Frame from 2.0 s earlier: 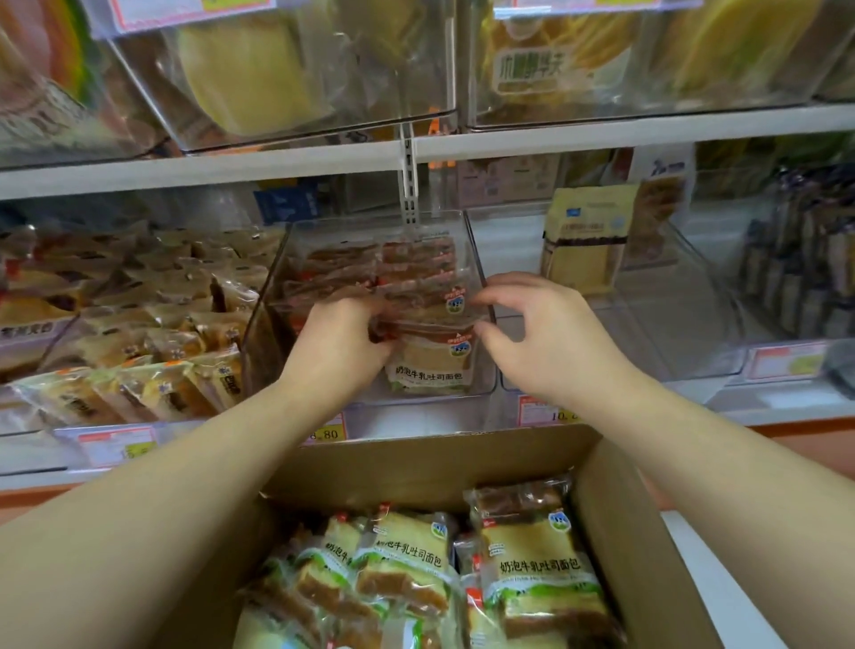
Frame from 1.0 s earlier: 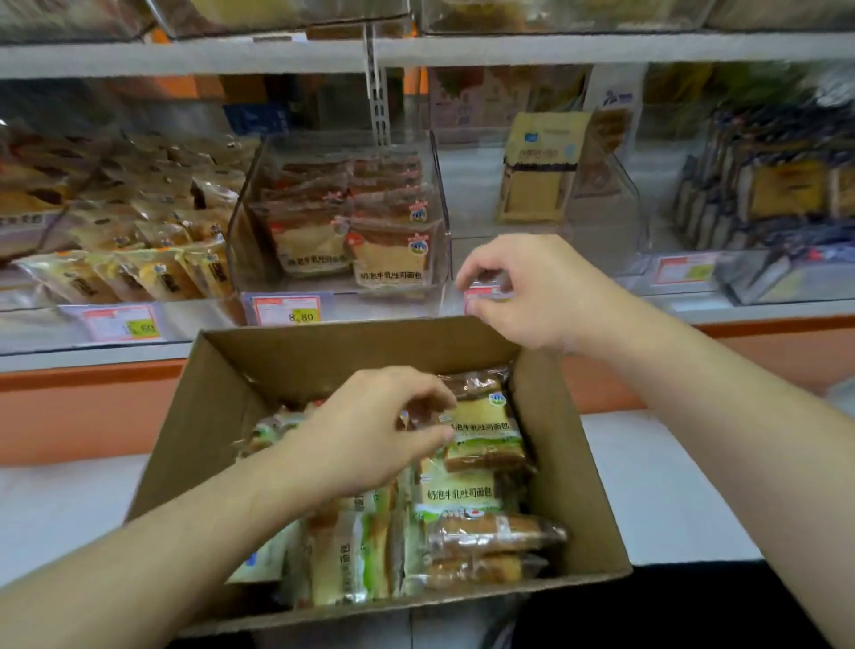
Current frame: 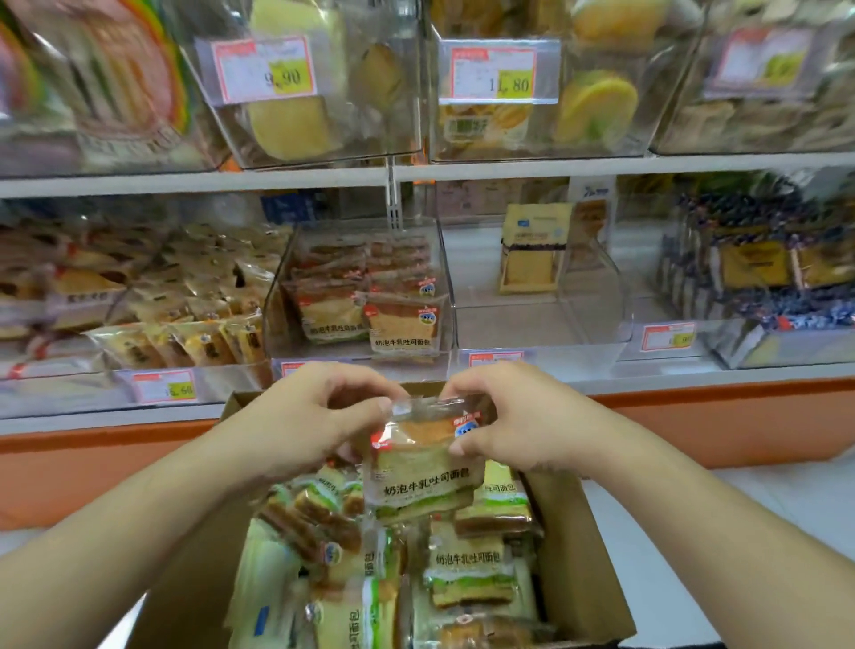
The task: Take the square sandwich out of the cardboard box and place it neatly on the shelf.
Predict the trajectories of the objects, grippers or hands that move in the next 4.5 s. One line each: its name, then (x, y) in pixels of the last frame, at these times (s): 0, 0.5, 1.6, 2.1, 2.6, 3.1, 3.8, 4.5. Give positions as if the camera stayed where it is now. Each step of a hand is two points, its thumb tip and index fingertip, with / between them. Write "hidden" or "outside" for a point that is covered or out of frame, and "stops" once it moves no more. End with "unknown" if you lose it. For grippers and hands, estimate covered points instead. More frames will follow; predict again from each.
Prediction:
wrapped square sandwich: (425, 459) (328, 304) (327, 331) stops
wrapped square sandwich: (484, 629) (484, 629) (484, 629) (484, 629) (484, 629) (476, 622) (401, 462) (394, 310)
left hand: (394, 404)/(411, 403) (301, 281)/(304, 245) (285, 317)/(293, 306) (295, 315)/(303, 289) (390, 476)/(399, 444) (412, 529)/(418, 507) (388, 478)/(379, 457) (362, 306)/(360, 260)
right hand: (448, 447)/(448, 419) (367, 297)/(370, 280) (344, 325)/(350, 298) (364, 331)/(370, 272) (417, 533)/(412, 502) (451, 618)/(443, 596) (420, 414)/(406, 397) (417, 306)/(411, 276)

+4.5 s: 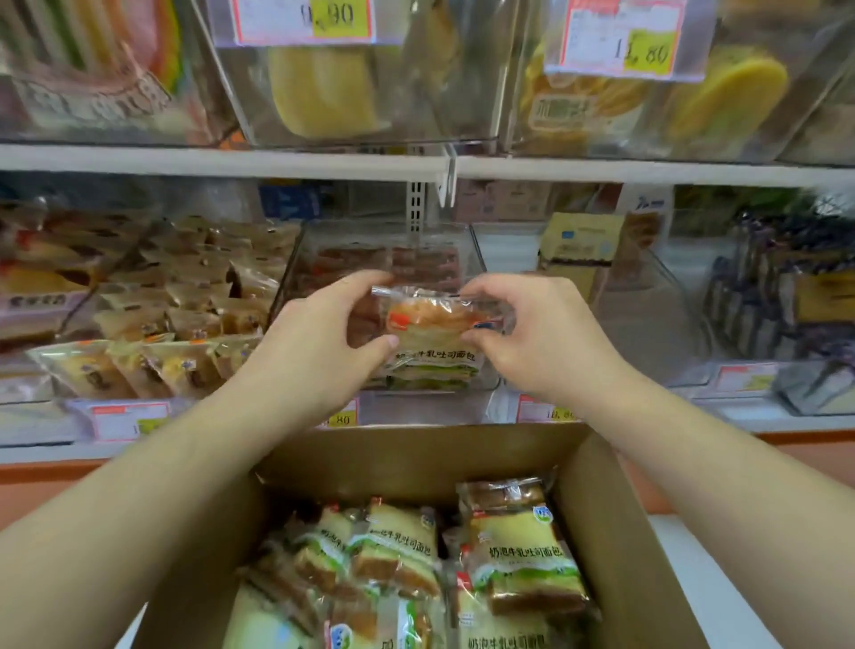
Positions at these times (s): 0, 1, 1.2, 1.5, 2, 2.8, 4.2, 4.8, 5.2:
wrapped square sandwich: (434, 337) (431, 370) (430, 353) stops
wrapped square sandwich: (524, 557) (524, 557) (524, 557) (524, 557) (531, 544) (431, 419) (333, 360) (333, 366) (305, 386)
left hand: (396, 332)/(395, 272) (397, 361)/(399, 320) (473, 461)/(473, 420) (525, 620)/(530, 517) (522, 583)/(532, 550) (425, 499)/(385, 346) (287, 351)/(291, 322) (294, 357)/(299, 330) (321, 418)/(337, 356)
right hand: (463, 333)/(457, 294) (503, 374)/(491, 348) (542, 418)/(527, 404) (595, 488)/(575, 463) (584, 465)/(572, 453) (476, 433)/(495, 362) (370, 355)/(377, 323) (371, 357)/(367, 321) (340, 484)/(342, 453)

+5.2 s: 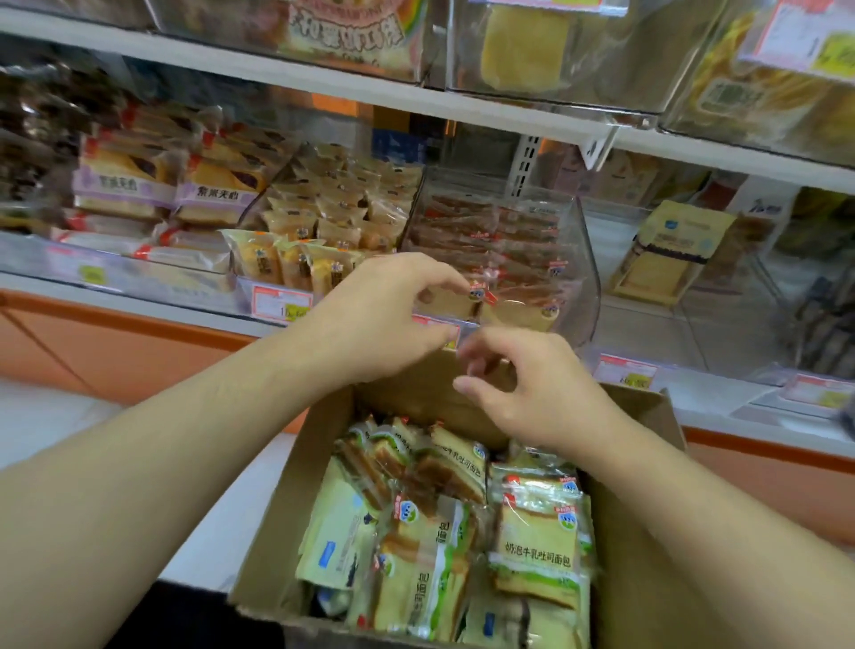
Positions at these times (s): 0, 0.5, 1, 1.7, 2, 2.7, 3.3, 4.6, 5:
wrapped square sandwich: (430, 525) (432, 521) (441, 487) (531, 298) (550, 282) (527, 321) (521, 333) (508, 333) (508, 333)
wrapped square sandwich: (538, 546) (538, 546) (538, 546) (538, 546) (538, 546) (538, 546) (538, 546) (539, 555) (549, 481)
left hand: (457, 324)/(475, 279) (434, 410)/(451, 372) (442, 378)/(452, 366) (504, 298)/(517, 260) (525, 280)/(538, 249) (503, 301)/(514, 280) (498, 318)/(509, 305) (524, 517)/(520, 492) (534, 454)/(540, 436)
right hand: (455, 381)/(457, 359) (450, 530)/(448, 499) (464, 495)/(485, 475) (568, 306)/(585, 260) (583, 289)/(604, 250) (565, 308)/(569, 291) (557, 322)/(558, 312) (580, 458)/(576, 450) (584, 476)/(563, 434)

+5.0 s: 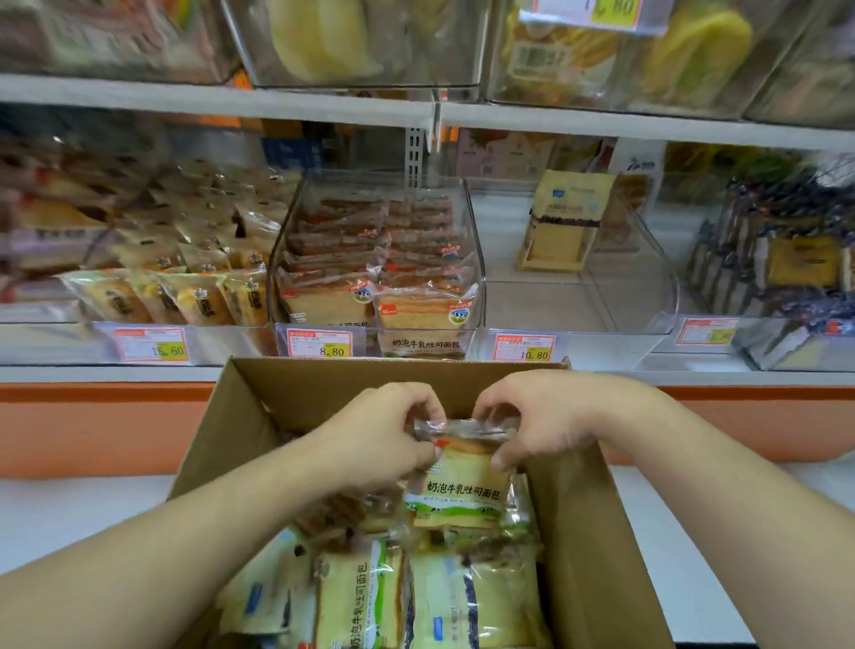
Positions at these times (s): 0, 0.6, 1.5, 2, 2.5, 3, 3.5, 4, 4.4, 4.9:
wrapped square sandwich: (461, 475) (324, 270) (324, 297) (336, 303) (334, 310) (351, 312) (356, 323) (333, 314) stops
left hand: (437, 452)/(439, 433) (292, 242)/(298, 210) (286, 288)/(289, 261) (310, 292)/(316, 266) (300, 308)/(308, 289) (335, 298)/(348, 247) (354, 310)/(362, 261) (335, 323)/(345, 275) (306, 453)/(325, 413) (325, 450)/(335, 418)
right hand: (490, 463)/(471, 423) (372, 270)/(370, 244) (363, 298)/(359, 263) (368, 298)/(371, 280) (355, 309)/(359, 285) (387, 300)/(392, 255) (410, 318)/(407, 270) (407, 343)/(410, 315) (367, 588)/(355, 538) (364, 602)/(367, 557)

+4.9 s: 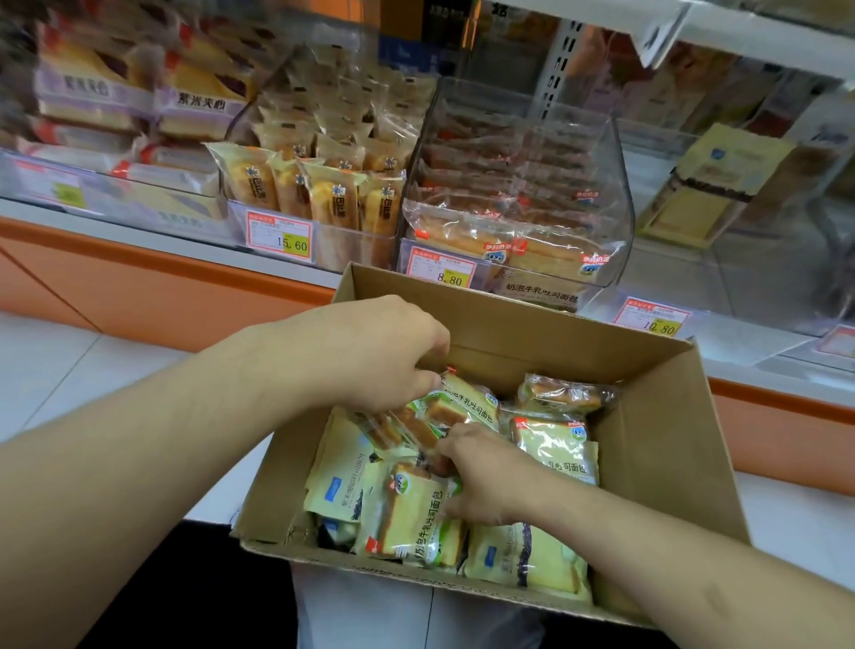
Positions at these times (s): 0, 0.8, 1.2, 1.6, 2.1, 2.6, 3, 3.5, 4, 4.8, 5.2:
wrapped square sandwich: (417, 513) (520, 313) (553, 195) (575, 137) (569, 134) (579, 131) stops
wrapped square sandwich: (565, 393) (565, 393) (565, 393) (565, 393) (565, 393) (565, 393) (565, 393) (573, 400) (588, 394) (580, 279) (582, 251)
left hand: (445, 372)/(450, 345) (518, 286)/(487, 219) (539, 235)/(537, 142) (568, 152)/(570, 92) (557, 149)/(551, 119) (576, 183)/(580, 138) (590, 388)/(592, 343) (557, 413)/(561, 375) (576, 376)/(576, 379) (543, 205)/(546, 257) (557, 259)/(561, 184)
right hand: (436, 517)/(442, 479) (568, 333)/(563, 299) (566, 250)/(621, 156) (571, 176)/(603, 126) (580, 151)/(603, 103) (603, 191)/(640, 118) (711, 390)/(708, 349) (724, 433)/(692, 419) (698, 419)/(682, 401) (650, 320)/(652, 264) (692, 279)/(680, 220)

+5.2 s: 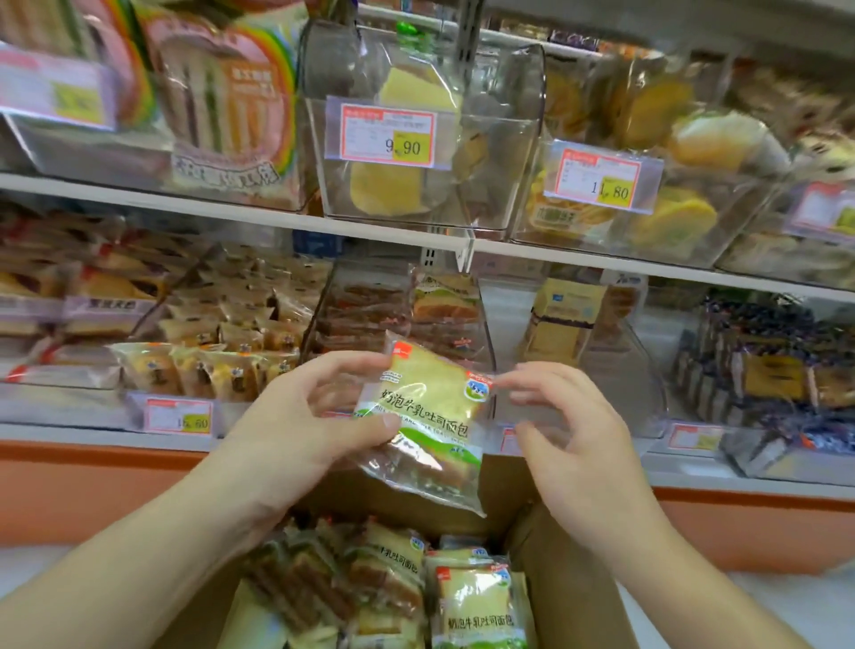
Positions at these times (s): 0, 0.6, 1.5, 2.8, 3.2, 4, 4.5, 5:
wrapped square sandwich: (427, 418) (373, 322) (369, 282) (369, 290) stops
wrapped square sandwich: (477, 606) (477, 606) hidden (477, 609) (483, 616) (462, 538) (447, 358) (445, 352)
left hand: (403, 431)/(400, 370) (361, 354)/(352, 274) (385, 303)/(394, 263) (390, 562)/(397, 496) (402, 567)/(407, 525) (444, 527)/(437, 500) (433, 349)/(391, 304) (426, 380)/(421, 335)
right hand: (522, 423)/(492, 386) (378, 370)/(405, 290) (382, 301)/(392, 269) (470, 594)/(458, 536) (451, 625)/(457, 573) (450, 499)/(445, 478) (456, 422)/(480, 333) (465, 387)/(472, 337)

